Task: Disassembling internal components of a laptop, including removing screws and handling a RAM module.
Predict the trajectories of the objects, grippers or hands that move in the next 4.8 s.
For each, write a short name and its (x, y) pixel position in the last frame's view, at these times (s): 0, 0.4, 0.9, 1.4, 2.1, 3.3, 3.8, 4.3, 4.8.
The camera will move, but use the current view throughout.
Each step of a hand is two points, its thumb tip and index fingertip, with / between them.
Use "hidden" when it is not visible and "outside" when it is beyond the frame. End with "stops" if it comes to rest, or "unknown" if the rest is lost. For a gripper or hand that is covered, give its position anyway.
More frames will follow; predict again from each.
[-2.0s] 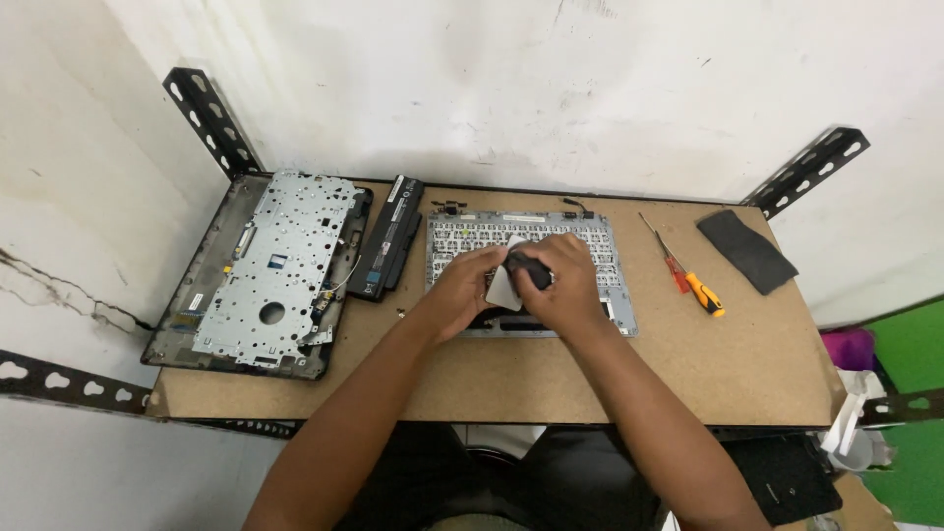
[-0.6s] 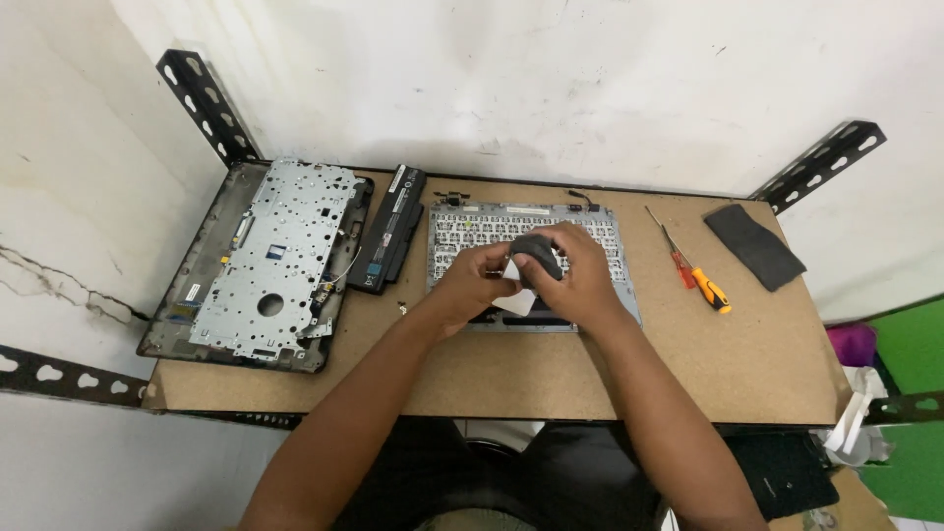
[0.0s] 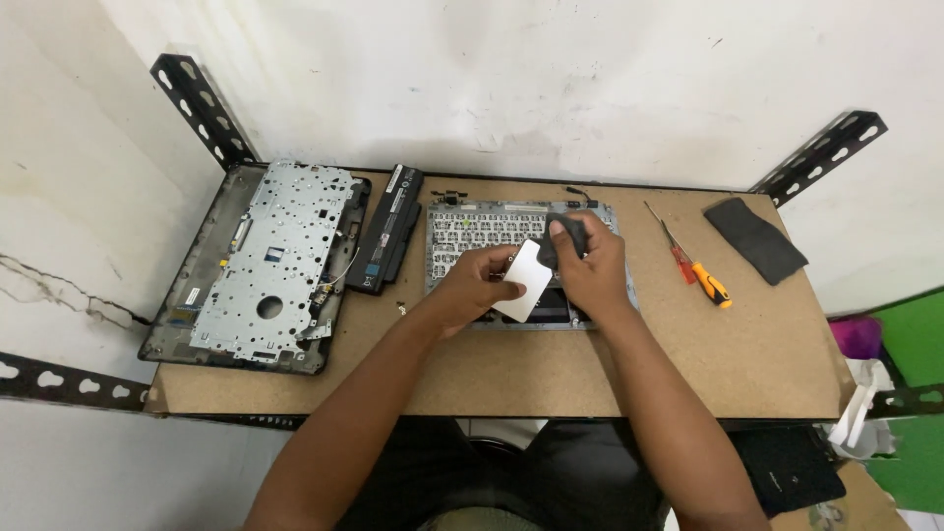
silver touchpad with green circuit back: (522, 280) (518, 267) (518, 264) (513, 257) (517, 228) (502, 219) (519, 234) (531, 260) (526, 263)
small dark gray wiping cloth: (561, 240) (590, 220) (571, 241) (554, 246) (559, 237) (566, 230) (534, 260) (584, 219) (568, 244)
left hand: (529, 294)/(541, 257) (521, 277)/(524, 239) (523, 285)/(507, 248) (519, 272)/(507, 233) (525, 267)/(517, 225) (496, 232)/(505, 226) (510, 266)/(515, 242) (519, 277)/(532, 258) (522, 276)/(532, 255)
right hand: (557, 224)/(549, 229) (585, 207)/(584, 200) (560, 225)/(564, 227) (540, 238)/(546, 227) (552, 222)/(559, 218) (564, 221)/(575, 215) (538, 263)/(525, 241) (585, 222)/(584, 201) (571, 240)/(564, 229)

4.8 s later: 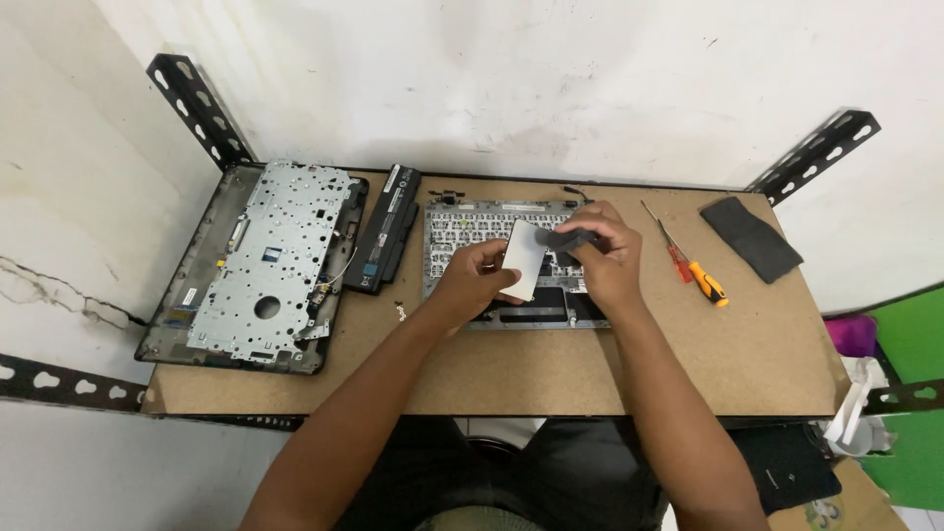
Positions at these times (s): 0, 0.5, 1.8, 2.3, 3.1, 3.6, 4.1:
silver touchpad with green circuit back: (524, 261) (522, 283) (520, 248) (516, 237) (510, 238) (509, 231) (520, 224)
small dark gray wiping cloth: (565, 242) (541, 255) (533, 264) (528, 274) (533, 283) (542, 242) (541, 246)
left hand: (520, 274)/(529, 254) (514, 288)/(530, 270) (520, 275)/(532, 235) (505, 244)/(513, 230) (497, 246)/(502, 229) (507, 247)/(502, 221) (509, 248)/(510, 214)
right hand: (569, 239)/(561, 228) (542, 253)/(523, 238) (531, 262)/(511, 244) (522, 274)/(500, 260) (525, 288)/(502, 284) (535, 240)/(530, 211) (515, 246)/(527, 210)

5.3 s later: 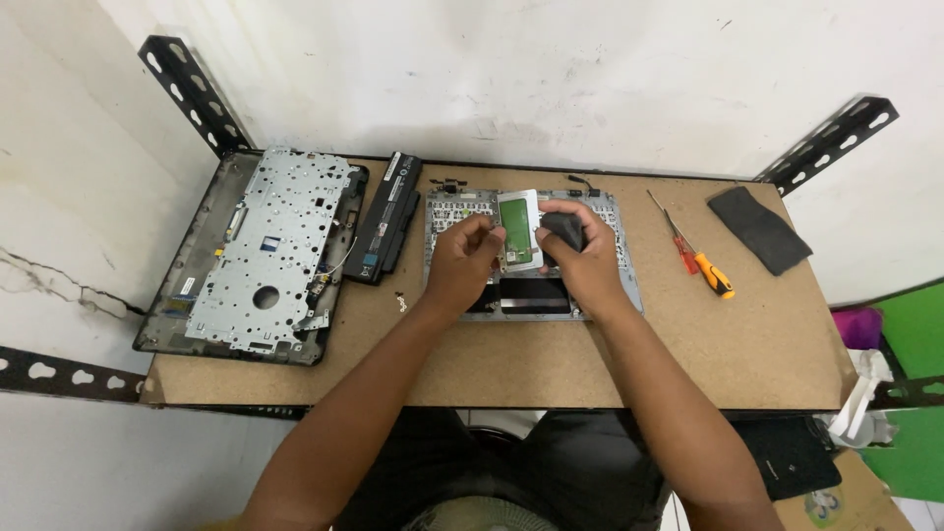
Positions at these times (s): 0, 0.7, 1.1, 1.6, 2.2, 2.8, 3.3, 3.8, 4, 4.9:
silver touchpad with green circuit back: (519, 230) (523, 234) (524, 235) (524, 234) (502, 222) (506, 221) (508, 220) stops
small dark gray wiping cloth: (561, 235) (566, 233) (567, 233) (568, 232) (520, 287) stops
left hand: (502, 230)/(503, 243) (508, 234)/(507, 246) (509, 235)/(511, 242) (508, 236)/(511, 244) (480, 217)/(492, 224) (486, 218)/(496, 216) (492, 219)/(496, 209) (492, 225)/(500, 218) (491, 227)/(501, 222) (495, 227)/(503, 213)
right hand: (538, 231)/(541, 204) (550, 238)/(553, 207) (553, 234)/(557, 208) (550, 236)/(555, 210) (508, 286)/(498, 271) (496, 283)/(489, 268) stops

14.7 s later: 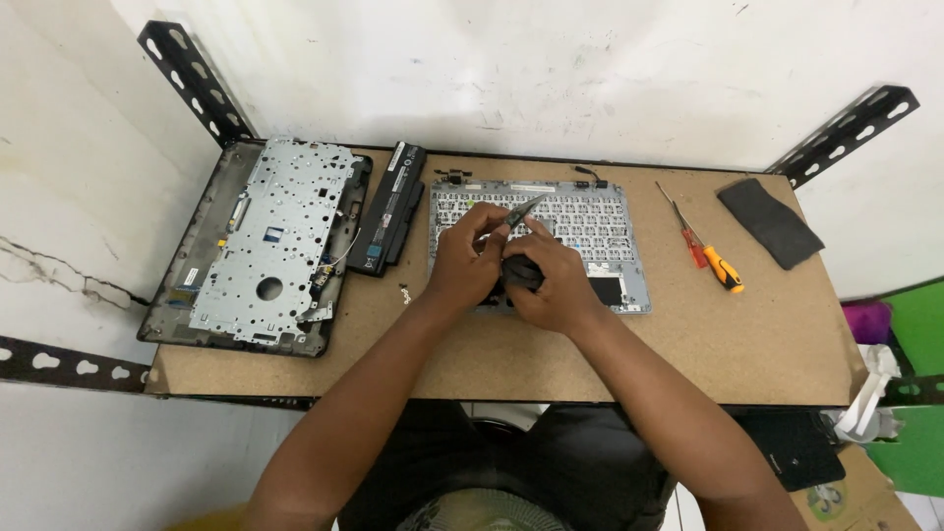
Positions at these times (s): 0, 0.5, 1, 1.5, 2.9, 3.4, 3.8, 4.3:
small dark gray wiping cloth: (522, 271) (582, 234) (600, 165) (577, 169) (580, 172) (601, 166) (607, 169) (633, 153)
left hand: (505, 224)/(513, 216) (485, 215)/(492, 205) stops
right hand: (507, 269)/(504, 259) (562, 228)/(562, 212) (594, 169)/(587, 147) (570, 179)/(571, 153) (587, 177)/(570, 155) (606, 176)/(593, 155) (613, 171)/(600, 152) (642, 152)/(647, 137)

